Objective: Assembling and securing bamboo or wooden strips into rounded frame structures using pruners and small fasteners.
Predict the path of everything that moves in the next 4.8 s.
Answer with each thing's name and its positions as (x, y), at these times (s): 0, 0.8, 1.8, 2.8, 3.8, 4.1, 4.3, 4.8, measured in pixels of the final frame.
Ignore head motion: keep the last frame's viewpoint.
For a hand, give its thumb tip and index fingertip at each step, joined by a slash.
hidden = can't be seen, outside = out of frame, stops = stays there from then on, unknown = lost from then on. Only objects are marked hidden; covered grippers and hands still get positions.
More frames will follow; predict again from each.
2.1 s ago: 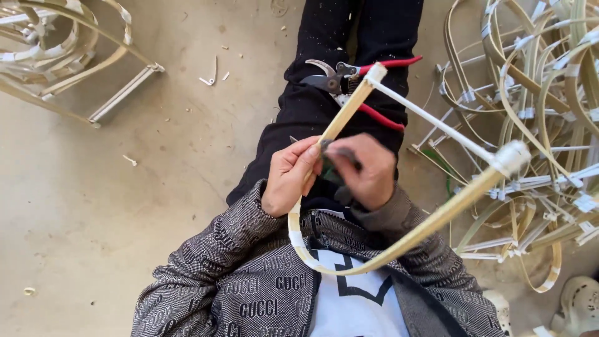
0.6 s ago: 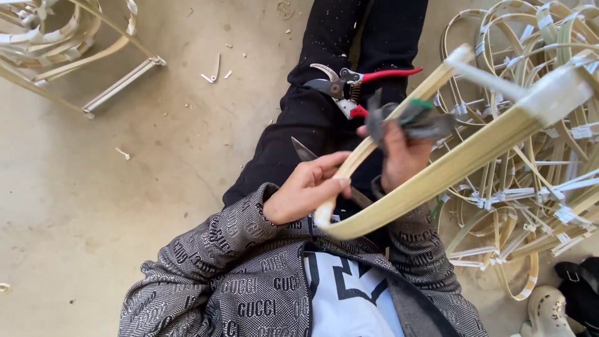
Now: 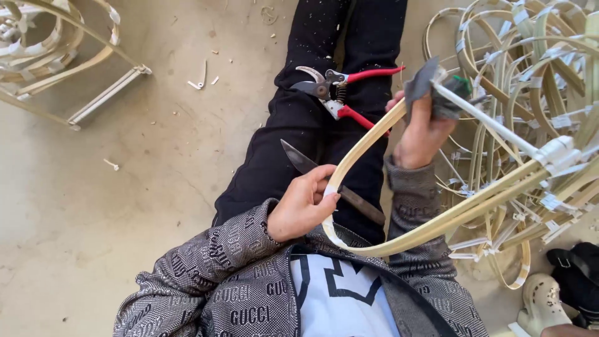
D-shaped bamboo frame with white crossbar: (435, 168) (428, 180) (333, 61) (372, 103) (424, 135) (362, 125) (335, 110) (368, 125)
gray cloth glove: (440, 91) (420, 109) (419, 125) (399, 123) (336, 118) (392, 138) (431, 153) hidden
left hand: (336, 198)/(342, 172) (331, 201)/(338, 176) (271, 140)/(289, 132) (254, 157)/(272, 150) (306, 187)/(313, 178) (270, 173)/(281, 164) (254, 146)/(261, 142) (247, 113)/(276, 138)
right hand: (419, 91)/(409, 89) (404, 108)/(393, 103) (407, 122)/(395, 109) (374, 125)/(365, 110) (320, 126)/(315, 141) (367, 136)/(362, 117) (406, 155)/(411, 144) (389, 154)/(382, 137)

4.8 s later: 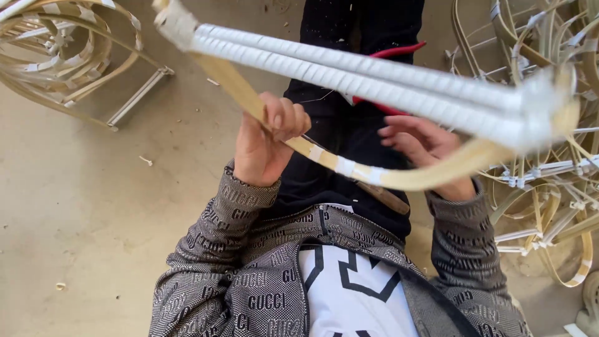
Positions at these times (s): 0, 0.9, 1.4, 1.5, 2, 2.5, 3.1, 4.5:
D-shaped bamboo frame with white crossbar: (365, 108) (350, 159) (355, 161) (350, 158) (354, 161) (351, 156) (352, 156) hidden
knife with wooden handle: (376, 192) (342, 177) (318, 195) (318, 186) (318, 185) (317, 186) (318, 196) (338, 195)
left hand: (240, 104)/(273, 128) (283, 96)/(300, 136) (304, 100)/(318, 137) (304, 100)/(318, 137) (304, 101)/(320, 138) (302, 100)/(317, 136) (301, 100)/(314, 136) (152, 100)/(108, 81)
right hand: (399, 139)/(392, 122) (334, 186)/(333, 151) (309, 199)/(303, 184) (308, 196)/(303, 182) (309, 193)/(303, 180) (308, 193)/(302, 182) (307, 195)/(300, 182) (387, 117)/(382, 94)

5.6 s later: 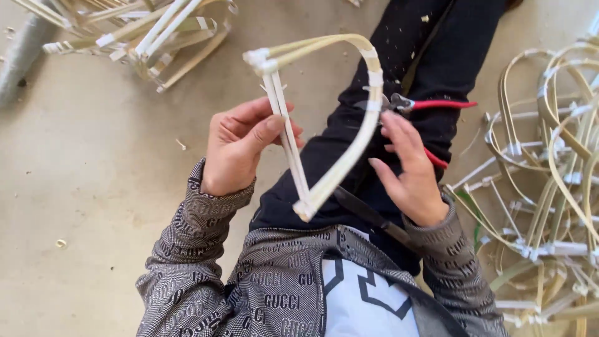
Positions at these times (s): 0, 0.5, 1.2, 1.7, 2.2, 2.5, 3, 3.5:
D-shaped bamboo frame with white crossbar: (318, 117) (442, 92) (397, 121) (306, 170) (337, 154) (357, 136) (320, 178) (296, 192)
left hand: (276, 122)/(288, 105) (303, 70)/(301, 37) (335, 76)/(344, 47) (332, 108)/(344, 90) (294, 90)/(299, 65) (321, 122)/(332, 87) (355, 170)/(371, 148) (333, 142)/(341, 128)
right hand: (374, 158)/(380, 119) (408, 171)/(400, 165) (365, 217)/(357, 208) (350, 208)/(348, 182) (363, 212)/(356, 171) (383, 154)/(376, 144) (333, 172)/(332, 161) (408, 147)/(452, 98)

